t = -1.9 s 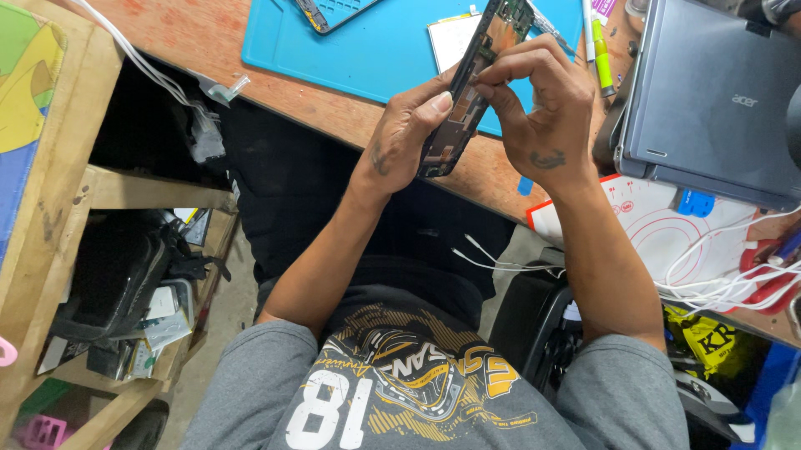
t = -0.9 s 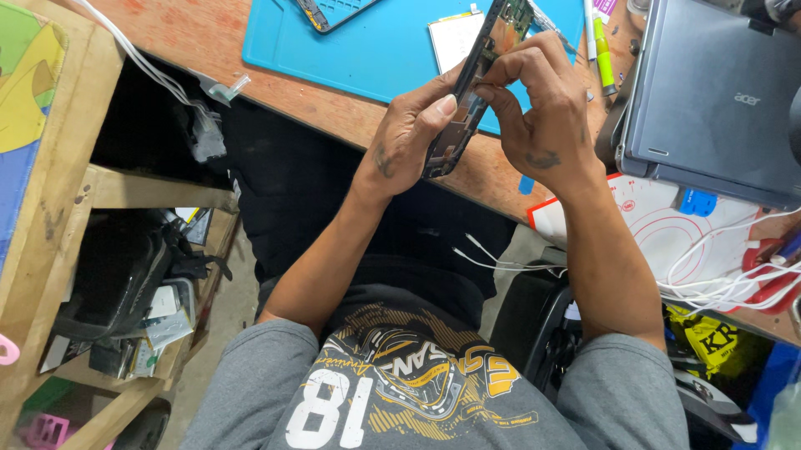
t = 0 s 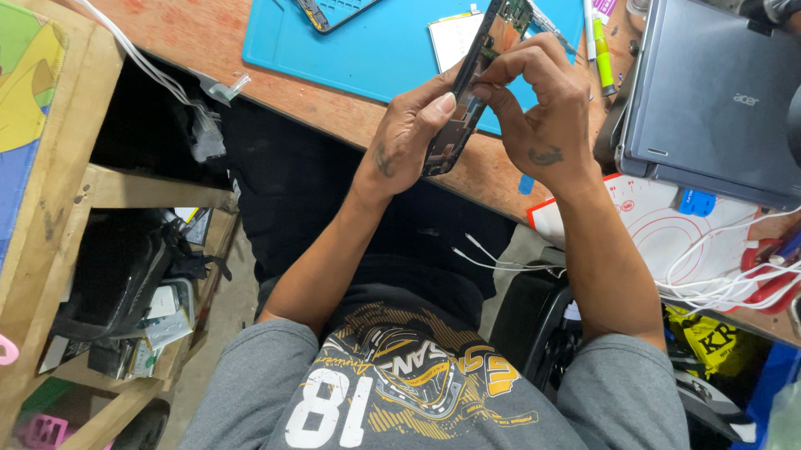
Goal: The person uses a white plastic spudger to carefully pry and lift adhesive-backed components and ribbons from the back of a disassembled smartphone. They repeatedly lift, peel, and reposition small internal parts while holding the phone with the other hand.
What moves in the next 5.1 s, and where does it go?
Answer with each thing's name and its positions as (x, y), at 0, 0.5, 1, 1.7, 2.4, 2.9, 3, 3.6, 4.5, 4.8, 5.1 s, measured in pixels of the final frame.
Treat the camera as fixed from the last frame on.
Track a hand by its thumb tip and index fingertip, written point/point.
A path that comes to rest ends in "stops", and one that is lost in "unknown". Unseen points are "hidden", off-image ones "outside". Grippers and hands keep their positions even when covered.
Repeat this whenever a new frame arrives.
right hand: (477, 86)/(494, 83) (478, 84)/(498, 84) (478, 85)/(497, 85) (473, 85)/(494, 86) (471, 96)/(486, 87) (471, 89)/(488, 91) (472, 91)/(489, 90) (473, 96)/(490, 95) stops

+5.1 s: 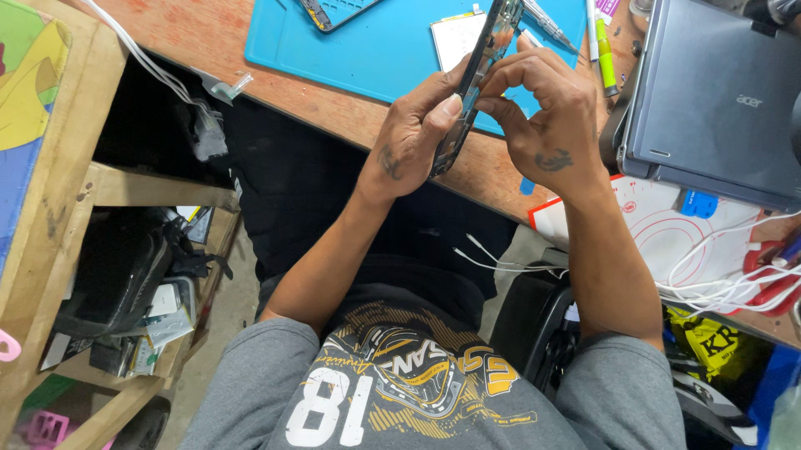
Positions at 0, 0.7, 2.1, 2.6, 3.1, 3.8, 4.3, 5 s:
right hand: (476, 102)/(491, 97) (480, 90)/(488, 70) (476, 89)/(487, 88) stops

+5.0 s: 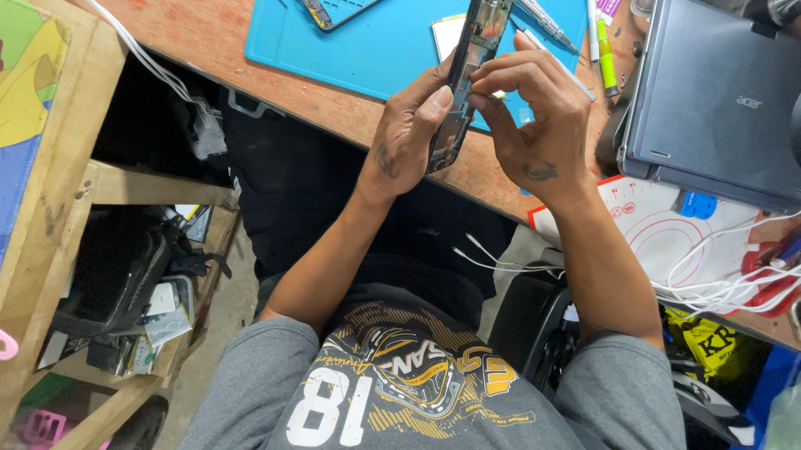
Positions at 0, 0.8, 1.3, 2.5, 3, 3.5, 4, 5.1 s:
disassembled black smartphone: (468, 77) (470, 77) (472, 78) (459, 73) (435, 67) (430, 62) (428, 63) (431, 68)
left hand: (443, 99)/(468, 49) (443, 100)/(470, 54) (450, 100)/(472, 54) (428, 88)/(454, 41) (402, 78)/(434, 88) (388, 72)/(412, 97) (393, 74)/(432, 75) (409, 73)/(442, 55)
right hand: (472, 93)/(482, 86) (466, 91)/(480, 78) (469, 94)/(483, 89) (469, 101)/(484, 89) (463, 103)/(492, 96) (457, 121)/(470, 111) (449, 131)/(461, 118) (451, 130)/(457, 130)

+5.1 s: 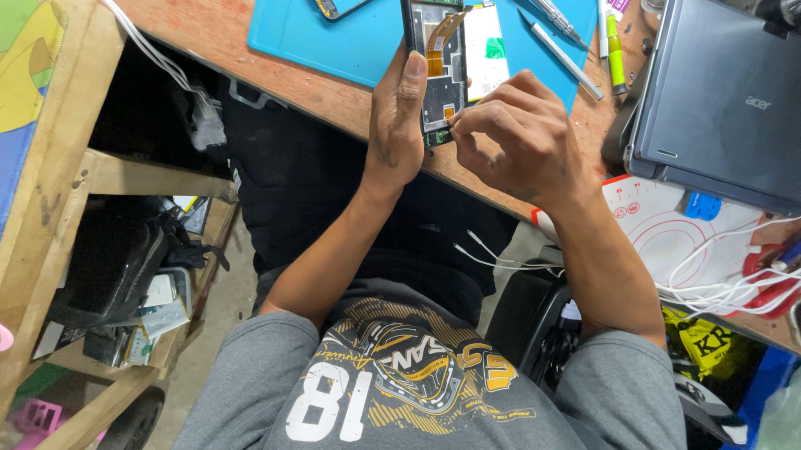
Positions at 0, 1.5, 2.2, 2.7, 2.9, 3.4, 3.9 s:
disassembled black smartphone: (438, 63) (443, 64) (443, 64) (446, 66) (440, 66) (446, 75) (448, 80)
left hand: (415, 67)/(449, 49) (410, 65)/(438, 91) (408, 66)/(435, 93) (409, 69)/(434, 95) (402, 74)/(437, 65) (408, 85)/(441, 54) (420, 90)/(451, 50)
right hand: (458, 126)/(464, 127) (454, 137)/(462, 126) (456, 128)/(460, 120) (458, 125)/(465, 116) (454, 124)/(465, 116) (467, 127)/(477, 110) (457, 133)/(471, 117)

